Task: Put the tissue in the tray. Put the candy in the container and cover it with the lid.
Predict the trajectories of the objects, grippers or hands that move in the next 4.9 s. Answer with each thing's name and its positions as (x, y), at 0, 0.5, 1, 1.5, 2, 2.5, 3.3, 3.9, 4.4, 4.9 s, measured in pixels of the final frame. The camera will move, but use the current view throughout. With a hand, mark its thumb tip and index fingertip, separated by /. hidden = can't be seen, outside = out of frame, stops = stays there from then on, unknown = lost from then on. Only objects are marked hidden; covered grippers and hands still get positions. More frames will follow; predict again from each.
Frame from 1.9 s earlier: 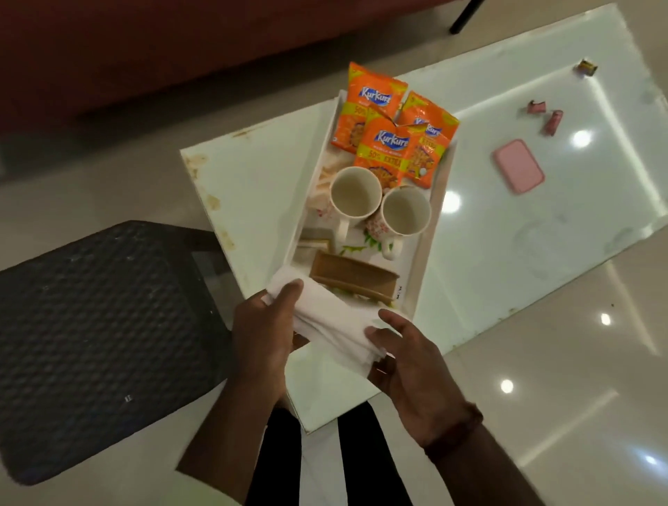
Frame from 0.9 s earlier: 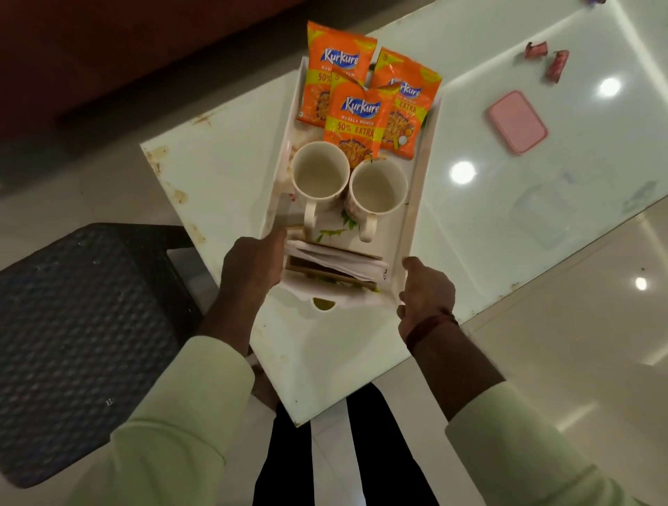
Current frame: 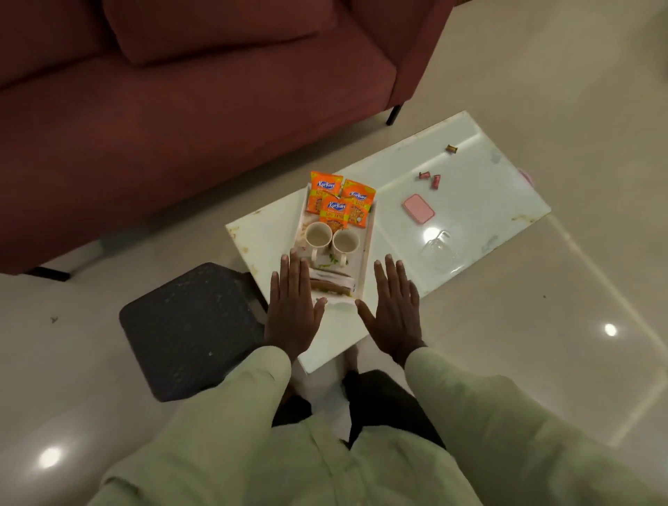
small wrapped candies: (433, 178) (433, 178) (433, 178) (433, 178) (433, 178) (433, 178) (433, 178) (437, 202) (440, 224) (427, 234)
clear plastic container: (439, 248) (439, 248) (439, 248) (439, 248) (439, 248) (439, 248) (439, 248) (425, 242) stops
left hand: (324, 297)/(300, 260) (385, 292)/(361, 258) (437, 264)/(411, 229) (457, 240)/(435, 208) (495, 222)/(463, 196) (483, 252)/(443, 225) (456, 246)/(428, 224) (448, 240)/(417, 218) stops
right hand: (358, 298)/(380, 263) (420, 294)/(434, 251) (466, 264)/(480, 223) (487, 228)/(499, 190) (518, 206)/(512, 171) (483, 206)/(480, 182) (443, 148)/(450, 139) (437, 200)/(440, 201) (433, 200)/(439, 213) (438, 194)/(433, 203)

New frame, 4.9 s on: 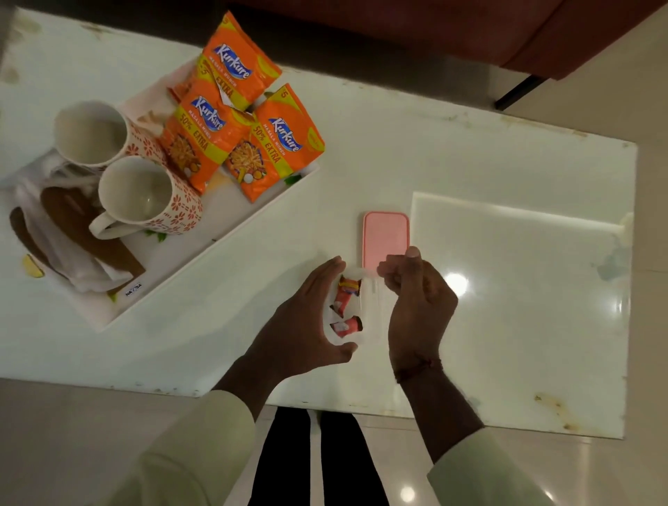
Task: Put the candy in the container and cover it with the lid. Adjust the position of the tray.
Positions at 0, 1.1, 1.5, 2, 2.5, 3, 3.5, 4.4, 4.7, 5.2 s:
white serving tray: (162, 190) (162, 190) (162, 190) (162, 190) (162, 190) (162, 190) (162, 190) (165, 186) (167, 185) (187, 170)
clear plastic container: (350, 307) (343, 310) (326, 313) (346, 318) (348, 316) (354, 311) (380, 279) (328, 279) stops
pink rectangular lid: (385, 239) (363, 272) (344, 301) (346, 306) (350, 307) (360, 303) (390, 267) (311, 269) stops
left hand: (363, 344)/(344, 263) (367, 351)/(336, 266) (335, 327)/(320, 278) (332, 268)/(330, 261) (331, 273)/(333, 268) (336, 274)/(337, 271) (352, 256)/(340, 242) (19, 257)/(44, 253) (21, 244)/(35, 240) (5, 136)/(16, 131)
right hand: (415, 252)/(388, 260) (360, 298)/(368, 250) (317, 318)/(358, 275) (318, 332)/(355, 286) (313, 331)/(347, 288) (323, 328)/(367, 282) (345, 283)/(429, 257) (298, 62)/(270, 108) (306, 73)/(274, 115) (357, 160)/(319, 172)

